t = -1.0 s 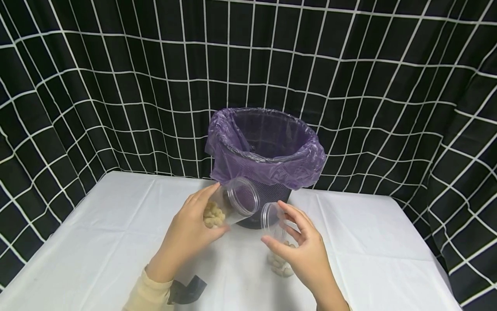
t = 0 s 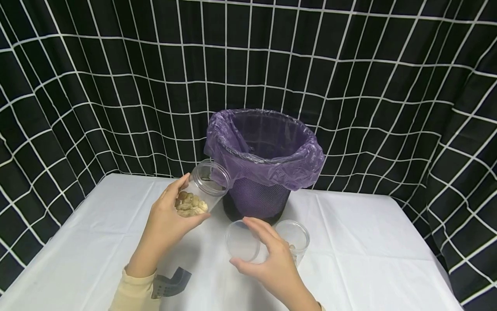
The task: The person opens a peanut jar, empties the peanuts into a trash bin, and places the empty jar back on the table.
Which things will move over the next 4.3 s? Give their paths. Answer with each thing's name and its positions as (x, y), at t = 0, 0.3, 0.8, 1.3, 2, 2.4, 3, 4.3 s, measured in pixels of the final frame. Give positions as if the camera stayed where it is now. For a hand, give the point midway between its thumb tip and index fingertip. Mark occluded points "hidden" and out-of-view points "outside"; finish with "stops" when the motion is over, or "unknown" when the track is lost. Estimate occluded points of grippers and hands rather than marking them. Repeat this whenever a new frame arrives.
clear plastic peanut jar: (202, 190) (197, 189) (193, 186) (189, 184) (192, 185) stops
clear round jar lid: (243, 240) (240, 242) (237, 245) (235, 253) (233, 263) (234, 265) stops
left hand: (215, 192) (210, 190) stops
right hand: (249, 231) (246, 233) (243, 237) (243, 242) (242, 251) stops

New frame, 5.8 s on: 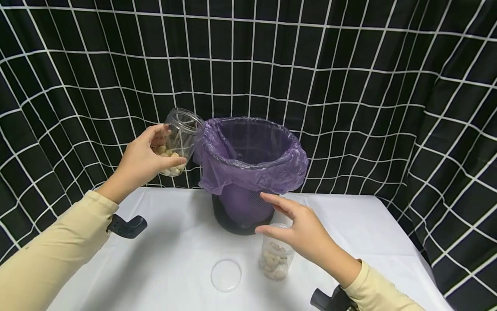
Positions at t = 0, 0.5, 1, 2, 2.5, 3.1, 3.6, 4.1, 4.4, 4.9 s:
clear plastic peanut jar: (179, 142) (188, 131) (196, 116) (224, 106) (226, 105) (229, 113) (230, 117) (231, 122) (231, 125) (234, 126)
left hand: (195, 144) (202, 136) (209, 124) (233, 115) (236, 113) (240, 117) (241, 119) (242, 121) (245, 125) (244, 124)
right hand: (269, 206) (283, 171) (296, 141) (300, 132) (300, 134) (299, 137) stops

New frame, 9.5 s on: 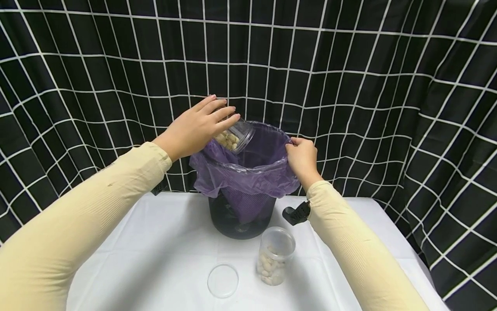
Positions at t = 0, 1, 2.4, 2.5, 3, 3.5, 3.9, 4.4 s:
clear plastic peanut jar: (231, 132) (231, 131) (235, 129) (235, 130) (236, 122) (235, 126) (231, 119) (232, 132)

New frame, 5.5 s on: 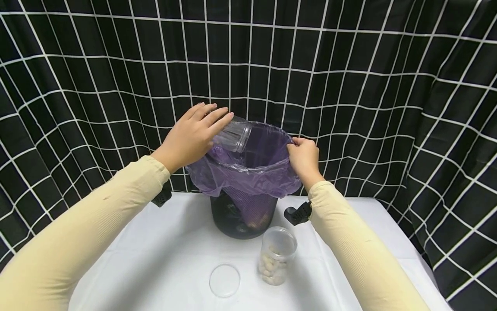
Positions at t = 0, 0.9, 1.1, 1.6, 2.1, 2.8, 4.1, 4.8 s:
clear plastic peanut jar: (227, 132) (216, 133) (212, 132) (207, 129) (201, 137) (193, 148) (181, 173) (180, 190)
left hand: (235, 129) (223, 132) (221, 131) (216, 132) (209, 140) (202, 150) (194, 176) (193, 190)

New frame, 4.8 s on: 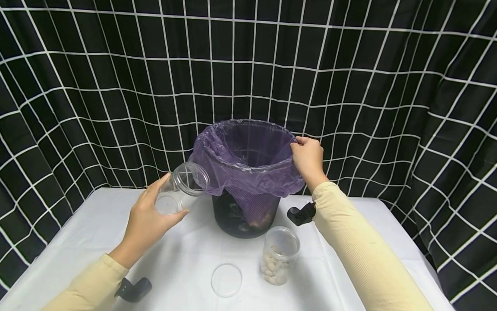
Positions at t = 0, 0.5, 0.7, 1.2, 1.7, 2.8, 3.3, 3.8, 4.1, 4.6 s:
clear plastic peanut jar: (182, 189) (184, 199) (183, 203) (184, 210) (183, 220) (190, 238) (190, 241) (187, 246) stops
left hand: (195, 189) (197, 198) (197, 201) (199, 209) (200, 217) (207, 235) (208, 237) (205, 240) (204, 240) (195, 250)

